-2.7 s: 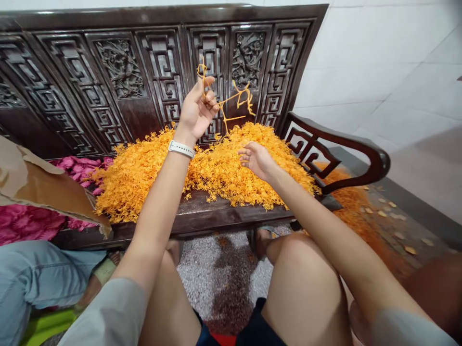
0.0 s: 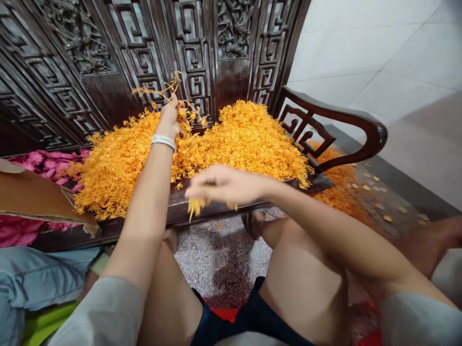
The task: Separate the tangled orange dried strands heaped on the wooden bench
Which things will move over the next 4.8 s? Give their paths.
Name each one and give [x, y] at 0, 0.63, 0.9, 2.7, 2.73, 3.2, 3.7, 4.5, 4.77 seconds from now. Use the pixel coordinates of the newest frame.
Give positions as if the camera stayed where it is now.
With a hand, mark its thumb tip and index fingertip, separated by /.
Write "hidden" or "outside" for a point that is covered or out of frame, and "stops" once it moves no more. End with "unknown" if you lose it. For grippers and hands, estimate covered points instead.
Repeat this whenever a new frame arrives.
branching orange dried sprig: hidden [176, 87] [183, 82] [201, 100] [194, 96] [192, 95] [201, 94] [216, 92] [236, 96]
small orange flower tuft: [196, 204] [230, 142] hidden hidden hidden hidden hidden hidden hidden
right hand: [182, 205]/[207, 207] [224, 127]/[234, 138] [248, 123]/[250, 132] [209, 167]/[225, 178] [208, 178]/[225, 185] [226, 134]/[237, 133] [209, 162]/[216, 174] [234, 117]/[234, 127] [237, 116]/[241, 134]

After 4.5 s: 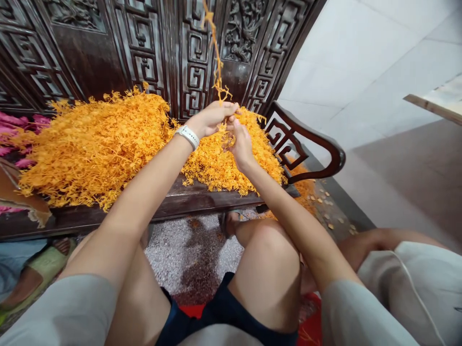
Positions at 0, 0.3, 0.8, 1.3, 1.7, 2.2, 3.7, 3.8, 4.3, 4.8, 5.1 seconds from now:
branching orange dried sprig: [219, 86] [237, 96] [205, 78] [152, 83] [204, 80] [217, 82] [227, 91] [230, 93] [243, 97] [234, 117] [235, 119]
left hand: [240, 103]/[236, 112] [243, 98]/[233, 111] [214, 81]/[209, 100] [174, 77]/[171, 92] [218, 108]/[212, 101] [236, 119]/[233, 102] [240, 119]/[236, 105] [240, 120]/[238, 107] [240, 131]/[242, 114] [248, 122]/[242, 121] [247, 130]/[246, 124]
right hand: [233, 117]/[230, 127] [236, 117]/[235, 135] [206, 121]/[222, 136] [208, 125]/[209, 144] [230, 122]/[232, 117] [245, 112]/[232, 125] [250, 107]/[230, 124] [251, 107]/[231, 122] [245, 111]/[231, 122] [261, 110]/[247, 126] [258, 113]/[253, 134]

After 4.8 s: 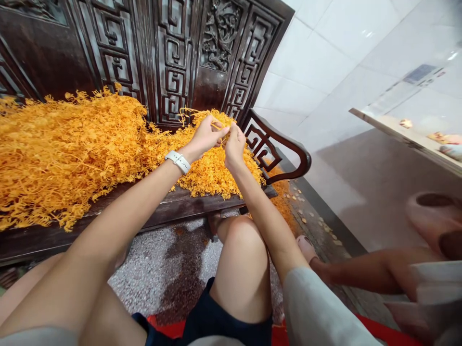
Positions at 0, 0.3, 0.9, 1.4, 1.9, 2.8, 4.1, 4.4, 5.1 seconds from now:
branching orange dried sprig: [214, 122] [215, 124] [216, 130] [226, 114] [189, 77] [216, 131] hidden hidden hidden
left hand: [227, 128]/[221, 126] [226, 135]/[225, 129] [221, 132]/[219, 129] [219, 141]/[221, 134] [187, 109]/[190, 106] [216, 144]/[222, 131] unknown
right hand: [238, 116]/[226, 131] [236, 119]/[232, 138] [221, 119]/[218, 138] [222, 123]/[229, 143] [296, 289]/[280, 233] [224, 128]/[221, 127] [256, 169]/[261, 162] [229, 166]/[229, 162] [310, 178]/[315, 171]

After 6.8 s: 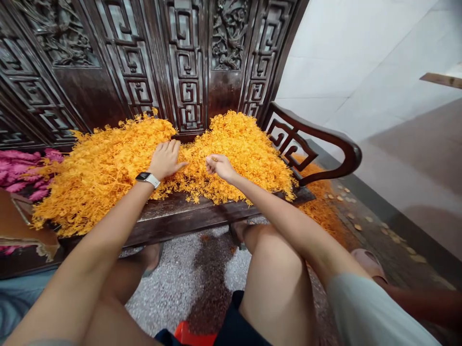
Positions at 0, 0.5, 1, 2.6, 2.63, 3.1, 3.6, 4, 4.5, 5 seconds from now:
branching orange dried sprig: hidden hidden hidden hidden hidden hidden [229, 108] [213, 115] [197, 113] [228, 141]
left hand: [189, 160]/[184, 142] [176, 149]/[174, 147] [178, 150]/[183, 149] unknown
right hand: [202, 157]/[207, 166] [224, 167]/[225, 166] [211, 165]/[214, 149] [179, 157]/[192, 170] [186, 152]/[199, 166] [278, 140]/[274, 156] [237, 116]/[233, 134] [220, 145]/[224, 154] [239, 131]/[237, 140] [228, 138]/[232, 148]

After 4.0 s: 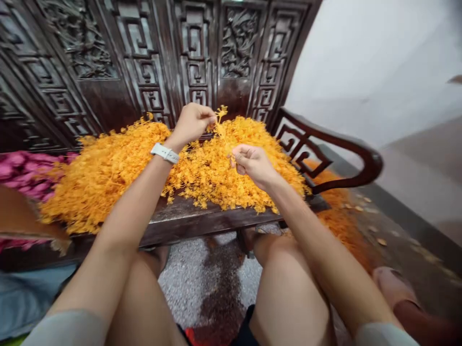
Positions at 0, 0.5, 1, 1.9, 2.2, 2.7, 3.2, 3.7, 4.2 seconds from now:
branching orange dried sprig: [219, 121] [203, 119] [233, 146] [227, 147] [236, 157] [222, 134] [219, 132] [242, 139] hidden
left hand: [212, 118]/[210, 123] [204, 117]/[200, 121] [231, 147]/[228, 144] [226, 150]/[225, 153] [230, 163]/[231, 163] [218, 138]/[219, 142] [221, 131]/[218, 133] [239, 141]/[237, 144] unknown
right hand: [224, 151]/[229, 160] [244, 137]/[242, 145] [233, 144]/[237, 153] [246, 135]/[246, 144] [238, 145]/[241, 164] [237, 242]/[239, 242] [239, 152]/[238, 154] [241, 143]/[241, 137] [223, 178]/[228, 182]

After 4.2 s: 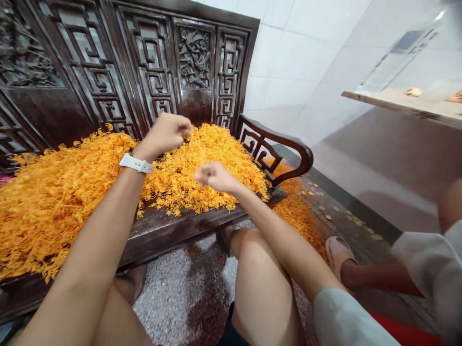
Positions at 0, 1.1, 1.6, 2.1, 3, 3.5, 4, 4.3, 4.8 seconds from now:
branching orange dried sprig: hidden [211, 133] [161, 125] [188, 132] [198, 124] [215, 136] [158, 94] [164, 97] [175, 107]
right hand: [192, 180]/[197, 184] [204, 140]/[209, 156] [192, 151]/[181, 163] [201, 144]/[201, 154] [187, 158]/[195, 167] [190, 162]/[201, 173] [198, 157]/[191, 179] [186, 159]/[188, 166] [191, 140]/[187, 154]

